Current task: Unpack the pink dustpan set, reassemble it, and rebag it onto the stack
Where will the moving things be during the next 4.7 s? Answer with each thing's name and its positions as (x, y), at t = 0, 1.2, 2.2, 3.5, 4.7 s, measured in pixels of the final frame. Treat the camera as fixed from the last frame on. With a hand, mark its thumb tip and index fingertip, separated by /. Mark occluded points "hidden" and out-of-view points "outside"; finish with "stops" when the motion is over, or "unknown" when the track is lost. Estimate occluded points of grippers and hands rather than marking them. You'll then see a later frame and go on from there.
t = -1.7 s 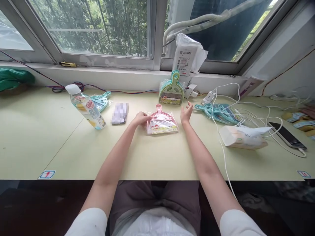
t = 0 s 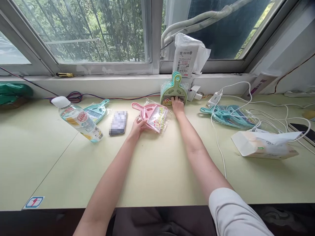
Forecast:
pink dustpan: (153, 115) (151, 113) (166, 126) (171, 140) (176, 141)
pink hand brush with white bristles: (152, 114) (149, 112) (164, 124) (169, 138) (181, 140)
yellow-green paper label card: (161, 119) (156, 117) (191, 147) (225, 158) (225, 158)
clear plastic bag: (156, 117) (154, 114) (170, 126) (129, 111) (129, 111)
left hand: (148, 121)/(145, 114) (147, 120)/(146, 116) (153, 121)/(157, 124) (163, 130)/(163, 134) (173, 128)/(173, 126)
right hand: (175, 102)/(172, 100) (183, 104)/(184, 97) (174, 130)/(176, 125) unknown

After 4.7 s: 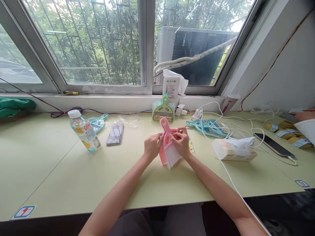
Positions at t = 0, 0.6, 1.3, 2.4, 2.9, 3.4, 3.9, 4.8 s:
pink dustpan: (166, 146) (162, 146) (153, 145) (163, 150) (174, 156) (174, 157) (174, 156) (176, 154)
pink hand brush with white bristles: (169, 145) (166, 144) (188, 145) (180, 147) (174, 157) (174, 158) (175, 157) (177, 156)
left hand: (162, 135)/(163, 134) (161, 135)/(161, 135) (141, 134)/(141, 137) (152, 142)/(155, 139) (156, 146)/(160, 149) (159, 147)/(161, 146) (156, 146)/(159, 148) (160, 148)/(165, 147)
right hand: (170, 134)/(171, 137) (165, 137)/(168, 136) (184, 136)/(186, 139) (176, 138)/(180, 141) (169, 146)/(170, 148) (166, 149)/(168, 149) (167, 149)/(169, 149) (169, 148)/(170, 149)

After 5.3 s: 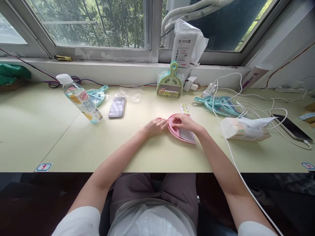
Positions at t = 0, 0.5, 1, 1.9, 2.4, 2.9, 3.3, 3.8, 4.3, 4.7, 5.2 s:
left hand: (163, 123)/(167, 123) (165, 125)/(169, 124) (164, 125)/(168, 124) (155, 117)/(162, 119) (155, 116)/(156, 123) (154, 119)/(155, 124) (153, 120)/(155, 124) (153, 120)/(155, 124) (156, 121)/(158, 125) (163, 120)/(166, 120) (160, 118)/(165, 120)
right hand: (172, 124)/(173, 124) (172, 126)/(174, 126) (172, 126)/(174, 125) (175, 118)/(178, 119) stops

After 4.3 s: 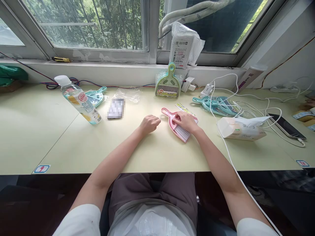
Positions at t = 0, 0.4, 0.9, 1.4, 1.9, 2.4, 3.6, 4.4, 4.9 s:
pink dustpan: (180, 125) (180, 125) (179, 125) (180, 125) (180, 125) (180, 125) (172, 132) (166, 119) (164, 119)
pink hand brush with white bristles: (178, 127) (178, 127) (178, 127) (178, 127) (178, 127) (178, 126) (172, 131) (165, 118) (163, 118)
yellow-green paper label card: (184, 108) (184, 108) (184, 108) (184, 108) (184, 108) (184, 108) (181, 112) (179, 109) (171, 120)
left hand: (155, 122)/(156, 126) (162, 120)/(164, 121) (158, 118)/(163, 121) (160, 119)/(163, 119) (160, 119)/(162, 119) (161, 120)/(162, 120) (162, 122)/(163, 123) (152, 115)/(155, 115) (150, 114)/(154, 116)
right hand: (174, 119)/(175, 119) (174, 119)/(175, 119) (174, 119)/(175, 119) (174, 119)/(175, 119) (174, 119)/(175, 119) (174, 119)/(175, 118) (183, 115)/(184, 111) (182, 109)/(181, 106) (173, 118)/(171, 120)

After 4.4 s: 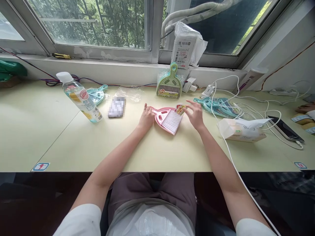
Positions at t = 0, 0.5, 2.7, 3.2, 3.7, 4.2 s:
pink dustpan: (167, 119) (165, 119) (176, 124) (174, 123) (175, 125) (174, 126)
pink hand brush with white bristles: (166, 118) (164, 118) (174, 121) (173, 121) (173, 122) (172, 123)
yellow-green paper label card: (181, 109) (172, 120) (179, 129) (177, 128) (176, 131) (175, 130)
left hand: (153, 114)/(156, 115) (152, 114)/(155, 116) (169, 130)/(173, 117) stops
right hand: (184, 109)/(182, 107) (174, 118)/(173, 120) unknown

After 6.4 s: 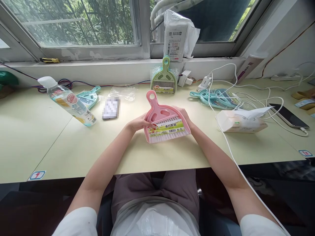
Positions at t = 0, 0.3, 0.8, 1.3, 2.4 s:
pink dustpan: (165, 121) (163, 127) (163, 131) (161, 130) (159, 108)
pink hand brush with white bristles: (164, 119) (161, 125) (160, 128) (159, 127) (157, 105)
yellow-green paper label card: (166, 128) (165, 136) (164, 141) (163, 138) (164, 111)
left hand: (156, 129)/(163, 116) (154, 132)/(164, 113) (153, 134)/(167, 116) (151, 133)/(163, 119) (158, 115)/(154, 103)

